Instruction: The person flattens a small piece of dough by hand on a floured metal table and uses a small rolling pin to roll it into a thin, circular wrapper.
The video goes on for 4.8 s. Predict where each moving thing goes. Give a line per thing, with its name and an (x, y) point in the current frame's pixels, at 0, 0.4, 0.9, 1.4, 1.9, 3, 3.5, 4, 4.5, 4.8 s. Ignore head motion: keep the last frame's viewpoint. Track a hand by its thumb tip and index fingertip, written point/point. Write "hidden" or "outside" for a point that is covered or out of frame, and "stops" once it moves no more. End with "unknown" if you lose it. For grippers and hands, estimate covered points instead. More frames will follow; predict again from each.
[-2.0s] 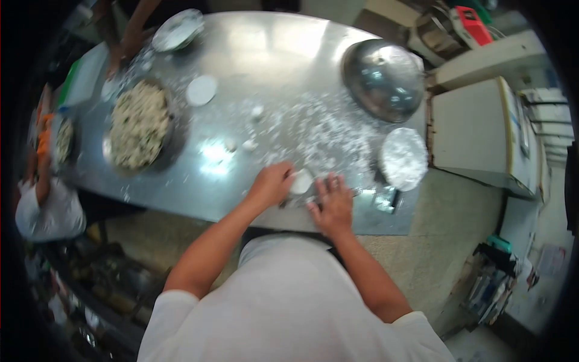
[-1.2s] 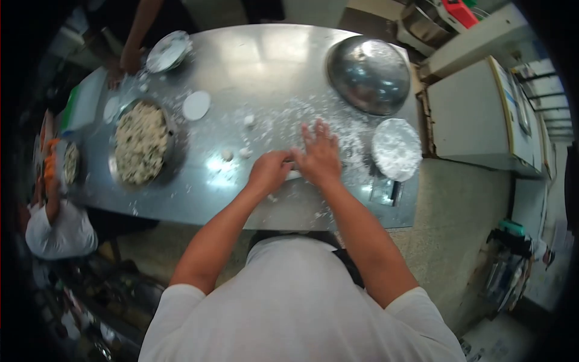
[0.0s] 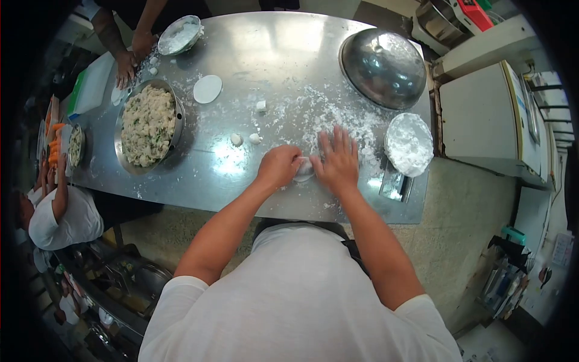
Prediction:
small rolling pin: (320, 168) (323, 187) (325, 193) (324, 193) (322, 191) (321, 194) (320, 193) (320, 194) (318, 197) (319, 182)
round dough wrapper: (303, 169) (346, 108) (312, 167) (310, 170) (308, 170) (306, 174) (307, 176) (306, 179) (305, 180) (309, 171)
left hand: (300, 155)/(297, 150) (340, 114)/(339, 111) (306, 161)/(306, 154) (304, 155)/(304, 150) (302, 161)/(301, 155) (297, 168)/(296, 161) (296, 171)/(295, 166) (294, 175)/(295, 169) (298, 172)/(298, 166) (303, 163)/(304, 151)
right hand: (313, 154)/(324, 131) (324, 189)/(332, 168) (326, 197)/(335, 174) (323, 194)/(334, 171) (323, 186)/(334, 162) (321, 188)/(331, 165) (320, 185)/(330, 163) (318, 190)/(329, 164) (318, 191)/(327, 167) (316, 172)/(327, 148)

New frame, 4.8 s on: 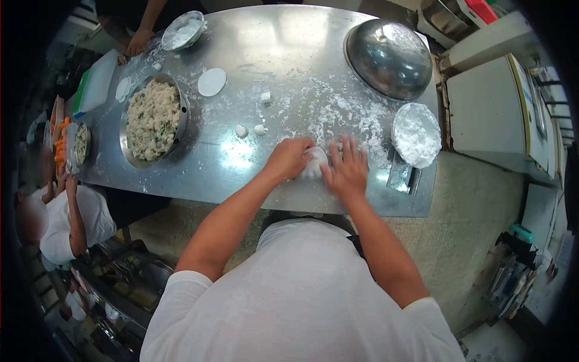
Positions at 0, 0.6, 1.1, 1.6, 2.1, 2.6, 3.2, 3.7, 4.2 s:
small rolling pin: (326, 173) (326, 186) (327, 181) (325, 181) (328, 183) (332, 180) (326, 181) stops
round dough wrapper: (315, 162) (313, 168) (210, 87) stops
small white dough piece: (242, 131) (242, 131) (242, 131) (285, 106) (334, 113) (375, 121) hidden hidden (308, 152)
left hand: (309, 154)/(310, 142) (306, 164)/(305, 149) (204, 91)/(198, 87) (289, 104)/(287, 96) (369, 122)/(369, 117) (368, 131)/(374, 123) (328, 138)/(330, 115) (335, 136)/(337, 112) (325, 117)/(324, 101)
right hand: (323, 163)/(333, 139) (326, 182)/(332, 160) (330, 177)/(337, 158) stops

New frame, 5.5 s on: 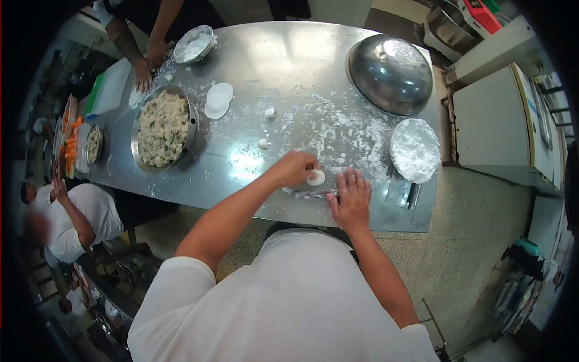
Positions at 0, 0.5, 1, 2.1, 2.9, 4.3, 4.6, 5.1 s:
small rolling pin: (326, 195) (324, 194) (325, 188) (325, 198) (323, 161) (324, 188) (323, 187) (325, 183)
small white dough piece: (316, 177) (314, 176) (313, 174) (310, 174) (312, 166) (311, 178) (312, 172) (312, 169)
left hand: (315, 172)/(315, 164) (313, 168)/(311, 162) (311, 164)/(307, 160) (301, 169)/(298, 167) (307, 157)/(307, 151) (302, 175)/(302, 167) (305, 160)/(304, 157) (306, 162)/(307, 151)
right hand: (330, 192)/(341, 172) (325, 189)/(335, 167) (323, 183)/(334, 160) (323, 196)/(334, 174) (317, 134)/(331, 112) (320, 172)/(330, 148) stops

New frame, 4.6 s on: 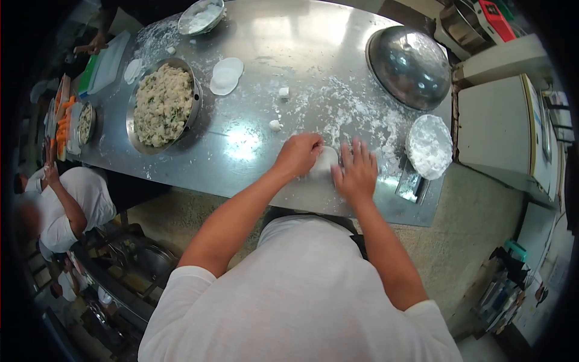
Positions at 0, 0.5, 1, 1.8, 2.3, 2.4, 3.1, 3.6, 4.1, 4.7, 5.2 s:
small rolling pin: (336, 175) (337, 171) (337, 169) (339, 172) (339, 175) (340, 160) (338, 183) (340, 182) (339, 182) (350, 185) (343, 182)
small white dough piece: (326, 159) (325, 155) (324, 157) (324, 161) (323, 162) (325, 157) (326, 170) (225, 83) stops
small white dough piece: (284, 92) (284, 92) (284, 92) (284, 92) (284, 92) (284, 92) (284, 92) (284, 92) (308, 91) (435, 150) (368, 148)
left hand: (320, 146)/(319, 142) (320, 148)/(321, 136) (318, 145)/(320, 137) (317, 160)/(316, 153) (313, 161)/(316, 151) (318, 150)/(323, 137) (322, 167)/(321, 161) (218, 91)/(206, 88) (315, 95)/(313, 83) (425, 148)/(434, 143) (405, 135)/(409, 130)
right hand: (332, 164)/(345, 141) (334, 161)/(347, 137) (334, 152)/(348, 129) (334, 153)/(347, 130) (334, 158)/(345, 135) (335, 139)/(350, 117) (337, 174)/(346, 153) (342, 175)/(350, 157) (342, 176)/(351, 158) (344, 181)/(351, 166) (344, 180)/(351, 164)

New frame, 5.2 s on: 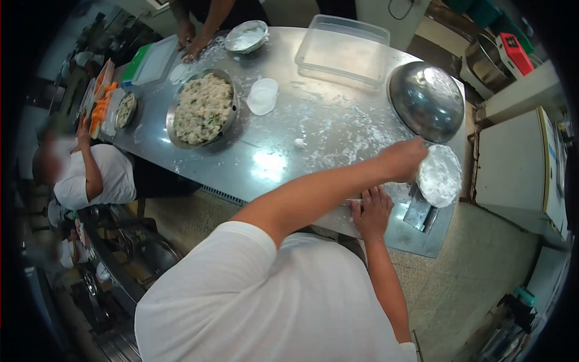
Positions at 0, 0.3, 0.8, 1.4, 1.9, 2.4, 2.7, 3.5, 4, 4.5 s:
small rolling pin: (355, 203) (351, 201) (350, 202) (349, 200) (351, 205) (358, 188) (357, 180) (355, 203) stops
small white dough piece: (380, 173) (338, 170) (335, 171) (331, 172) (357, 178) (347, 180) (344, 176) (343, 186) stops
left hand: (414, 161)/(418, 157) (338, 174)/(339, 165) (364, 164)/(370, 141) (330, 170)/(333, 163) (354, 174)/(356, 170) (345, 174)/(343, 169) (342, 174)/(338, 169) (339, 177)/(336, 173) stops
right hand: (355, 200)/(363, 187) (355, 197)/(363, 183) (355, 198)/(364, 185) (356, 196)/(364, 183) (354, 205)/(364, 190) (354, 176)/(368, 157) (354, 167)/(371, 149) (349, 201)/(364, 181) (349, 197)/(365, 178) (350, 205)/(366, 185)

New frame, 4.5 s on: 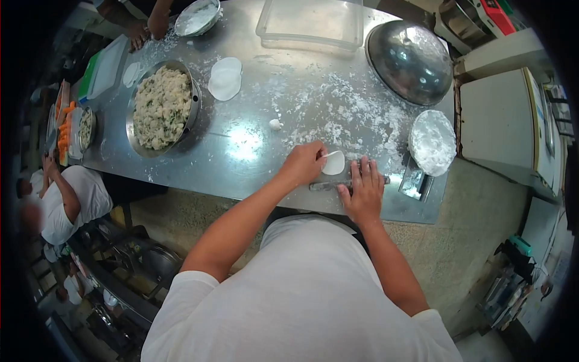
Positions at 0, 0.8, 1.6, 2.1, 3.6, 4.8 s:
small rolling pin: (348, 184) (348, 151) (346, 181) (347, 172) (343, 165) (349, 179)
small white dough piece: (333, 163) (332, 153) (329, 165) (329, 161) (327, 159) (220, 93)
left hand: (326, 155)/(321, 153) (324, 144)/(324, 136) (320, 159)/(319, 152) (321, 158)/(319, 151) (321, 157)/(322, 150) (222, 89)/(222, 86)
right hand: (340, 183)/(355, 160) (339, 135)/(355, 113) (338, 162)/(352, 138) (338, 153)/(353, 130) (337, 148)/(349, 125) (346, 176)/(356, 158)

